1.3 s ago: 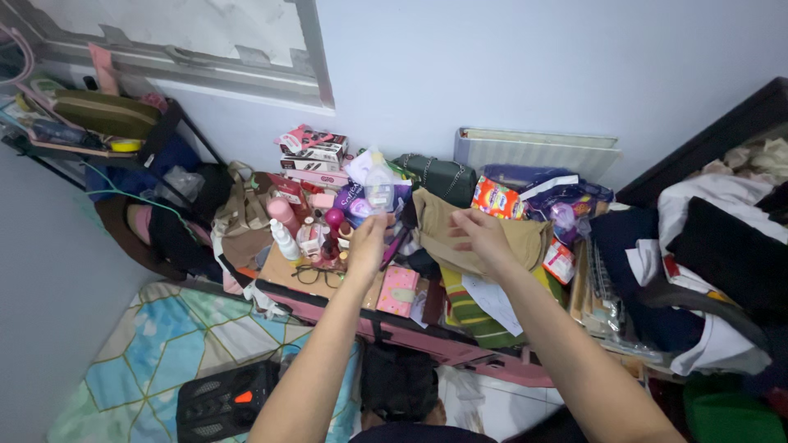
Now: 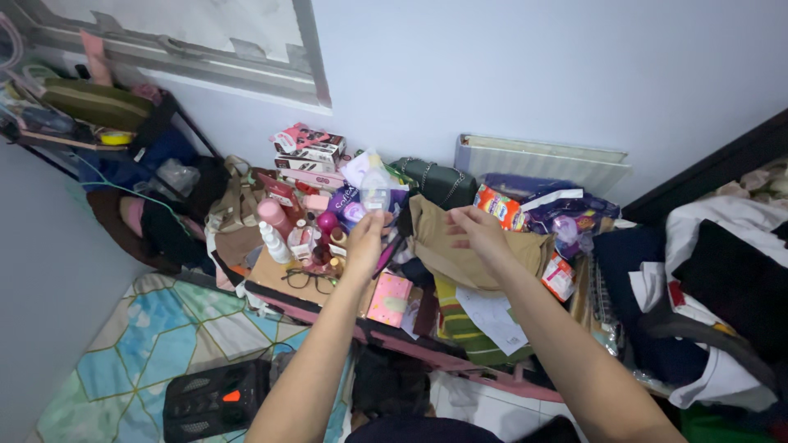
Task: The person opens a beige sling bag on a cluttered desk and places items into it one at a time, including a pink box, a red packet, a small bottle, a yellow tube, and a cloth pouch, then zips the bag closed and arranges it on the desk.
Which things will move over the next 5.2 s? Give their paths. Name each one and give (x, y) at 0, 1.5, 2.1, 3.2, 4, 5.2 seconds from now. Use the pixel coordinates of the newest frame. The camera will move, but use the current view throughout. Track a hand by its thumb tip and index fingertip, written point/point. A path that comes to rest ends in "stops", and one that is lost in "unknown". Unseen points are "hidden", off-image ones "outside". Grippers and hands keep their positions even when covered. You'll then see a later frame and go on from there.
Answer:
beige sling bag: (478, 250) (478, 275) (476, 268) (503, 262) (498, 287) (489, 292)
left hand: (379, 213)/(390, 216) (496, 258)/(485, 258) (507, 268)/(498, 269) (512, 250)/(519, 227) (476, 280)/(467, 258) (432, 275)/(431, 263)
right hand: (456, 212)/(449, 216) (531, 290)/(540, 290) (523, 287)/(544, 272) (542, 249)/(558, 203) (504, 281)/(505, 255) (526, 267)/(533, 271)

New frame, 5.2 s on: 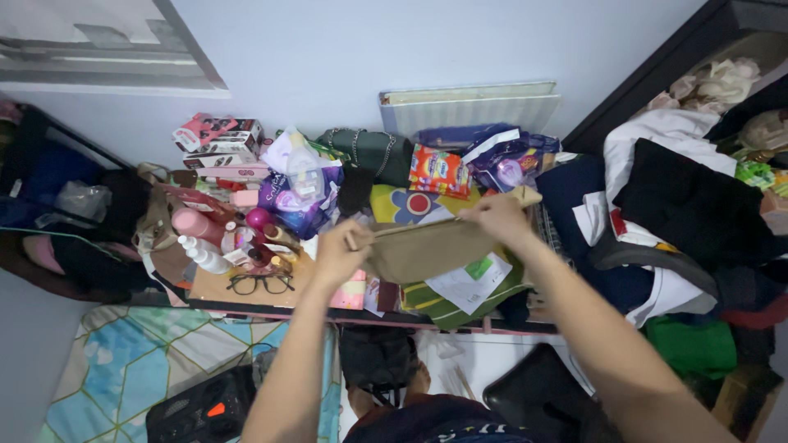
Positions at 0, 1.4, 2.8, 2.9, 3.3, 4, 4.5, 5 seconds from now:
beige sling bag: (431, 249) (448, 237) (443, 244) (448, 244) (421, 250) (419, 244) (445, 242) (414, 248)
left hand: (368, 247)/(364, 234) (416, 245)/(407, 240) (412, 270)/(409, 239) (419, 247)/(414, 236) (401, 253)/(396, 246) (361, 251)/(362, 214) (386, 237)/(389, 226) (387, 240)/(380, 227)
right hand: (463, 214)/(472, 215) (454, 250)/(448, 242) (474, 232)/(498, 220) (460, 241)/(502, 221) (472, 246)/(480, 236) (449, 221)/(444, 218) (452, 191)/(453, 188) (406, 225)/(408, 207)

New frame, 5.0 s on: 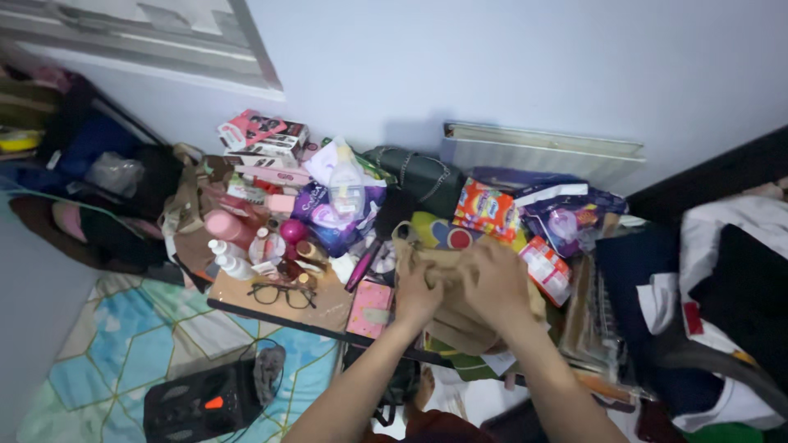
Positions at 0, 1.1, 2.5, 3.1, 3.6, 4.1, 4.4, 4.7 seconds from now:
beige sling bag: (465, 293) (474, 291) (472, 295) (473, 281) (484, 269) (495, 268) (490, 275) (483, 273)
black hairbrush with magenta handle: (379, 240) (387, 242) (531, 214) (496, 225) (523, 256) (495, 274) (487, 269) hidden
left hand: (439, 281)/(432, 265) (357, 270)/(357, 260) (450, 258)/(441, 239) (449, 252)/(459, 225) (450, 240)/(453, 236) (463, 262)/(478, 227) (462, 265)/(478, 238) (467, 249)/(465, 244)
right hand: (466, 274)/(471, 254) (369, 262)/(373, 268) (500, 247)/(501, 232) (473, 262)/(476, 242) (538, 284)/(540, 262) (529, 289)/(529, 288) (529, 286)/(522, 269) (510, 272)/(504, 262)

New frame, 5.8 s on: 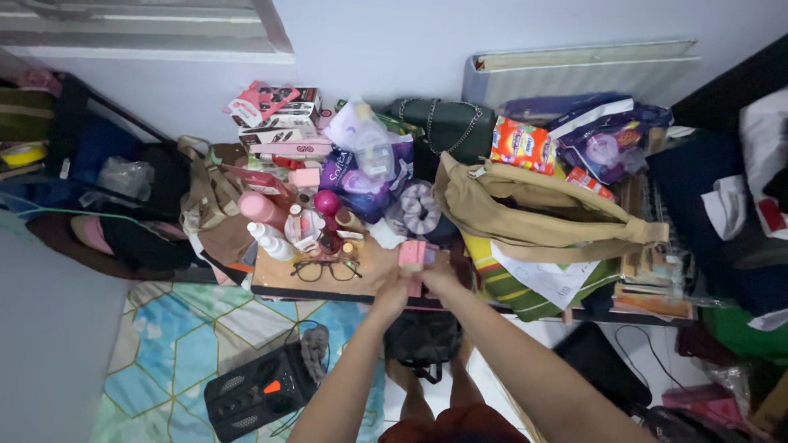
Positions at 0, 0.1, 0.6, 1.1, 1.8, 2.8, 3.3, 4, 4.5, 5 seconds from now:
beige sling bag: (536, 213) (536, 213) (536, 213) (526, 215) (522, 220) (535, 221) (535, 221) (535, 221) (535, 221) (551, 222)
pink patterned wallet: (412, 262) (412, 260) (502, 248) (553, 191) hidden (523, 219) stops
small flat lavender box: hidden hidden (447, 259) (447, 259) (447, 259) (421, 264) (414, 264) (408, 257) (432, 255) (588, 213)
left hand: (407, 272)/(403, 268) (406, 270)/(407, 267) (431, 222)/(432, 219) (509, 233)/(514, 230) (514, 228)/(517, 222) (414, 273)/(402, 243) (405, 283)/(399, 253) (407, 284)/(394, 261) (404, 272)/(402, 263) (552, 198)/(564, 168)
right hand: (410, 275)/(419, 264) (407, 270)/(415, 270) (533, 263)/(536, 242) (592, 196)/(581, 182) (511, 215)/(510, 208) (427, 279)/(434, 263) (414, 275)/(435, 258) (416, 279)/(421, 261) (450, 271)/(449, 264) (607, 221)/(603, 213)

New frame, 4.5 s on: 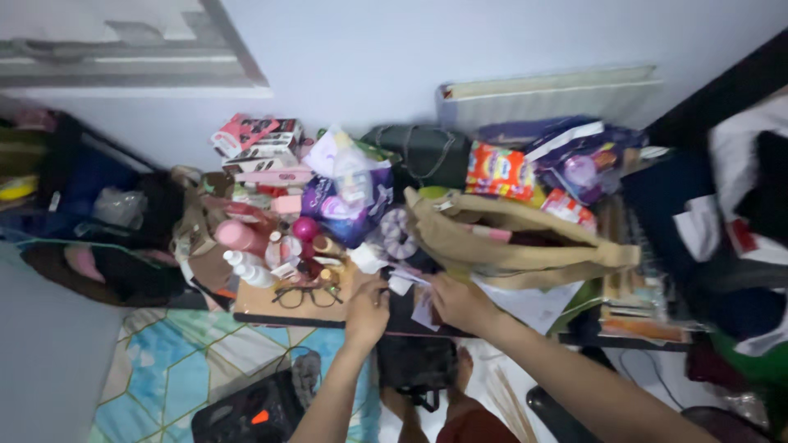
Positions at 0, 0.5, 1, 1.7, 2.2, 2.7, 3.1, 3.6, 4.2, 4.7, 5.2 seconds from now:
beige sling bag: (511, 244) (528, 241) (523, 248) (529, 247) (530, 243) (528, 240) (530, 243) (534, 233) (525, 229) (522, 235) (505, 237)
small flat lavender box: (411, 276) (560, 232) (580, 221) hidden hidden hidden hidden hidden hidden hidden hidden
orange-red packet: (500, 171) (500, 171) (500, 171) (500, 171) (500, 171) (500, 171) (500, 171) (500, 171) (495, 168) (511, 160) (546, 200)
left hand: (385, 293)/(384, 284) (525, 217)/(536, 187) (542, 209)/(539, 205) (547, 211)/(542, 207) (556, 206)/(550, 205) (539, 205)/(544, 196) (539, 234)/(546, 212) (524, 210)/(532, 180) (500, 191)/(489, 167) (476, 220)/(468, 219) (459, 217)/(462, 208)
right hand: (431, 291)/(430, 284) (582, 240)/(577, 232) (593, 238)/(593, 230) (568, 251)/(564, 246) (570, 234)/(563, 226) (562, 239)/(560, 239) (562, 247)/(565, 252) (579, 213)/(574, 211) (507, 172)/(516, 139) (536, 162)/(545, 152) (546, 211)/(557, 197)

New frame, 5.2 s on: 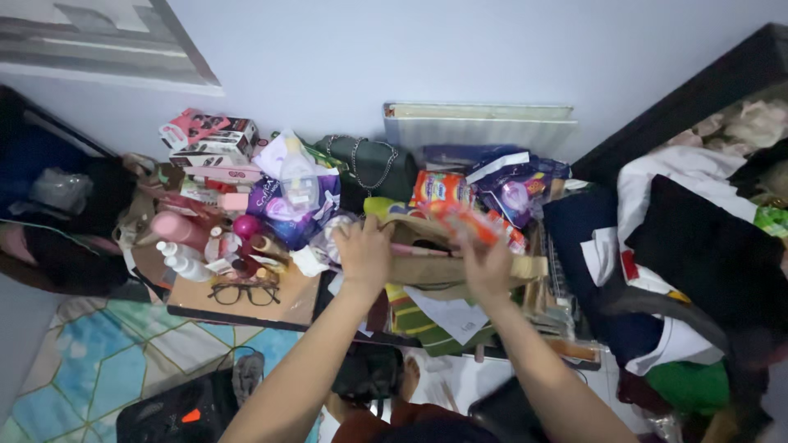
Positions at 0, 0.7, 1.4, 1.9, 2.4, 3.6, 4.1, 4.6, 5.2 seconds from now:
beige sling bag: (431, 258) (441, 259) (441, 256) (440, 260) (441, 258) (455, 258) (450, 264) (441, 259) (451, 252)
orange-red packet: (472, 226) (409, 252) (398, 232) (411, 231) (408, 235) hidden (422, 234) (422, 234) hidden
orange-red packet: (442, 192) (442, 192) (442, 192) (442, 192) (442, 192) (446, 192) (446, 193) (456, 202) (404, 256)
left hand: (385, 236)/(391, 228) (385, 256)/(397, 231) (379, 245)/(395, 221) (379, 239)/(394, 228) (390, 245)/(387, 241) (444, 224)/(433, 200) (396, 239)/(407, 235) (400, 248)/(400, 231) (381, 237)/(390, 226)
right hand: (463, 237)/(474, 225) (429, 254)/(426, 245) (417, 249)/(412, 230) (420, 239)/(405, 226) (427, 236)/(421, 234) (457, 210)/(460, 177) (454, 213)/(460, 194) (448, 231)/(459, 223) (413, 265)/(419, 248)

